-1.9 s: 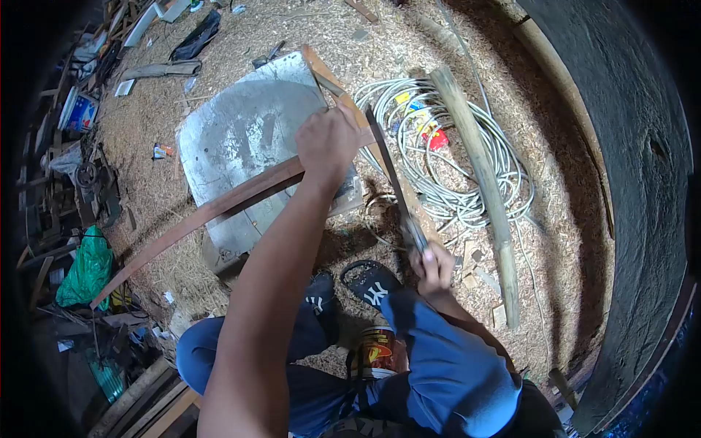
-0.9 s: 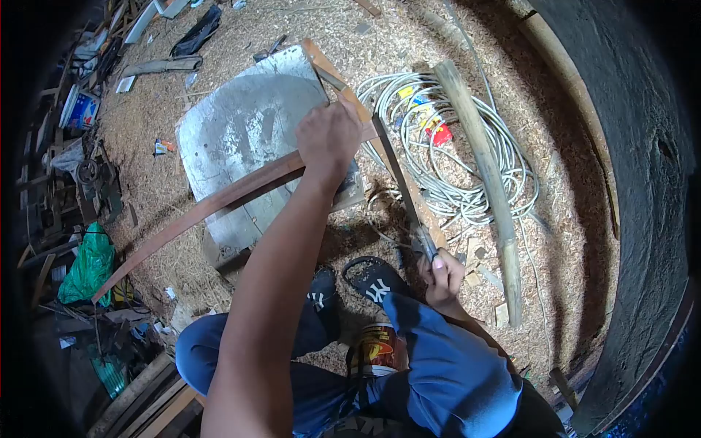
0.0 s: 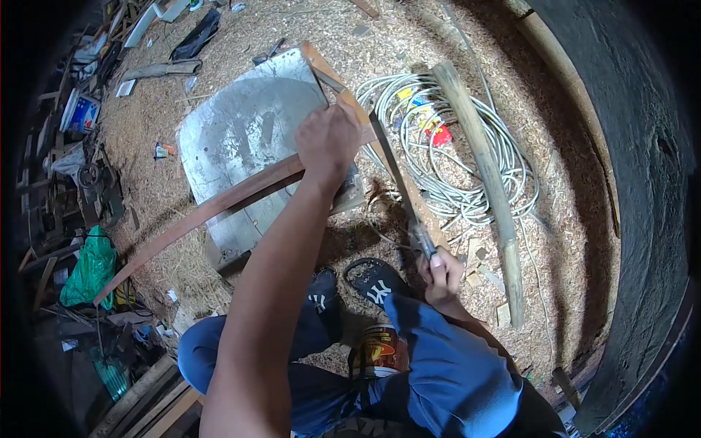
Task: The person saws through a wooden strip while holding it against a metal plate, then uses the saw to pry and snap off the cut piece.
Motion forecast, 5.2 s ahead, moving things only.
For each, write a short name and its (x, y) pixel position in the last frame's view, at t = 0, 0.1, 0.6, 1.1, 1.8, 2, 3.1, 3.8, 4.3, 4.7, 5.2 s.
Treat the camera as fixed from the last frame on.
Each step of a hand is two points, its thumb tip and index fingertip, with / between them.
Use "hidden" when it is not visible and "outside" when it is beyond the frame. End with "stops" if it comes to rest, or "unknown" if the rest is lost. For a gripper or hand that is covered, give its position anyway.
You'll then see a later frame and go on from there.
hand saw: (406, 205) (401, 198) (399, 191) (397, 177) (403, 198) (399, 191) (394, 172) (406, 202) (400, 201) (407, 208) (423, 192)
right hand: (435, 247)/(429, 266) (431, 244)/(425, 263) (429, 238)/(424, 256) (422, 225)/(419, 244) (429, 242)/(424, 261) (427, 239)/(421, 256) (420, 224)/(418, 242) (431, 252)/(423, 268) (428, 247)/(421, 262) (427, 258)/(424, 271) (463, 240)/(452, 257)

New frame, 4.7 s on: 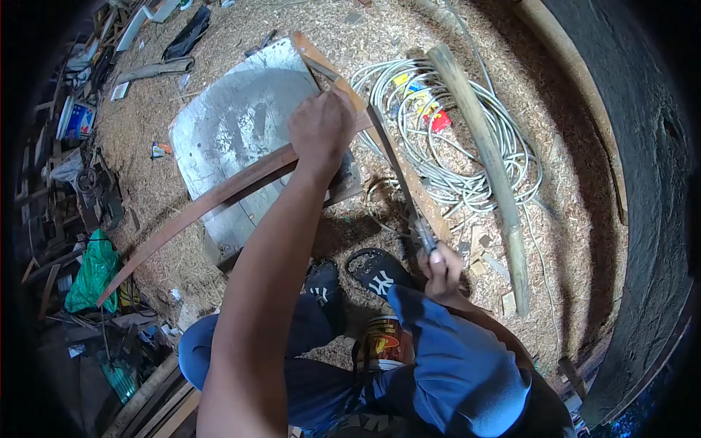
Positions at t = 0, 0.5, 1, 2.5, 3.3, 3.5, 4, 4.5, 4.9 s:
hand saw: (406, 195) (422, 178) (428, 177) (409, 174) (404, 177) (403, 178) (401, 176) (399, 164) (403, 178)
right hand: (429, 247)/(426, 261) (465, 227)/(454, 245) (475, 226)/(466, 247) (446, 225)/(443, 244) (439, 233)/(436, 251) (437, 232)/(434, 249) (438, 229)/(427, 240) (443, 219)/(420, 206) (454, 232)/(426, 237)

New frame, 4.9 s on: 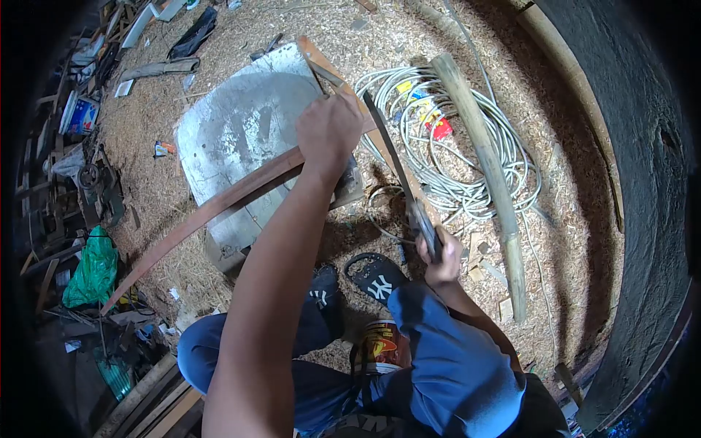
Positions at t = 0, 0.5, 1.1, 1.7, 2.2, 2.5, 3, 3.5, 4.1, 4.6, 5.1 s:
hand saw: (404, 185) (400, 175) (400, 164) (406, 190) (409, 197) (394, 154) (396, 162) (400, 174) (408, 197) stops
right hand: (454, 238)/(426, 243) (436, 225)/(420, 237) (436, 215)/(423, 232) (439, 236)/(427, 251) (454, 247)/(427, 255) (443, 202)/(415, 209) (445, 213)/(418, 223) (448, 223)/(424, 234) (451, 247)/(430, 259) (443, 247)/(433, 265) (443, 245)/(434, 264)

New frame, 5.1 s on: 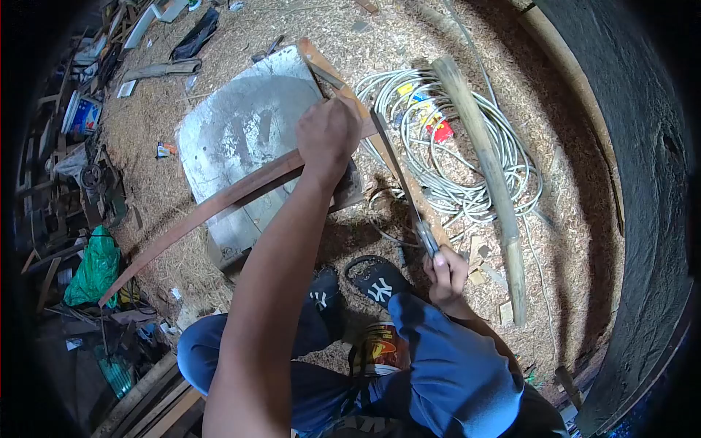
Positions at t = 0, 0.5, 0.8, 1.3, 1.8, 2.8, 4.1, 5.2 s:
hand saw: (409, 199) (403, 202) (425, 188) (438, 176) (407, 178) (406, 192) (401, 183) (404, 195)
right hand: (441, 250)/(433, 268) (435, 251)/(430, 269) (474, 234)/(453, 249) (471, 236)/(460, 253) (439, 232)/(434, 248) (434, 241)/(430, 259) (424, 230)/(421, 247) (441, 246)/(427, 259)

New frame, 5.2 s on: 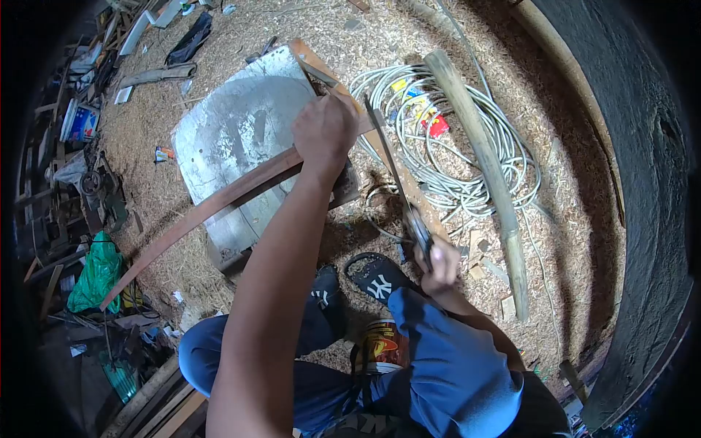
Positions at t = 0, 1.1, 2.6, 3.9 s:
hand saw: (400, 191) (389, 154) (382, 149) (371, 170)
long reddish wooden strip: (226, 195) (225, 197) (215, 210) (204, 216)
left hand: (340, 94)/(333, 113) (339, 92)/(333, 114) (352, 128)/(349, 117) (321, 137)/(311, 127)
right hand: (438, 240)/(425, 254) (425, 204)/(410, 219) (410, 195)/(410, 217) (411, 223)/(405, 243)

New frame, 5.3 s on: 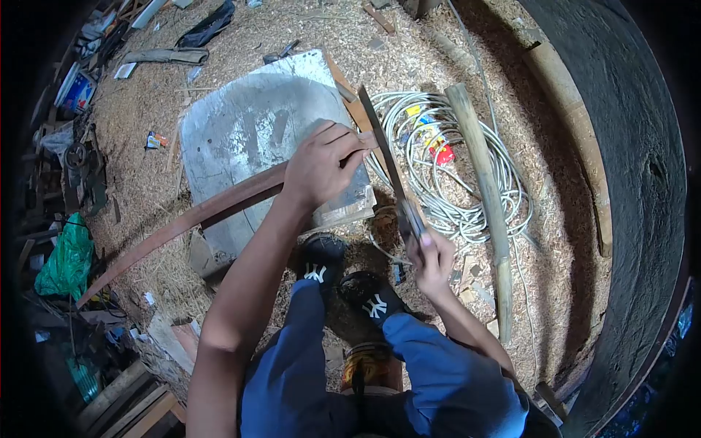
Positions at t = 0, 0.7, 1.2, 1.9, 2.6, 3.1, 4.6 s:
hand saw: (394, 177) (403, 206) (406, 210) (391, 169) (406, 207) (403, 207) (399, 198)
right hand: (423, 235)/(418, 256) (430, 255)/(425, 273) (436, 260)/(427, 277) (421, 221)/(416, 243) (436, 259)/(428, 278) (434, 259)/(428, 281) (429, 250)/(423, 270)

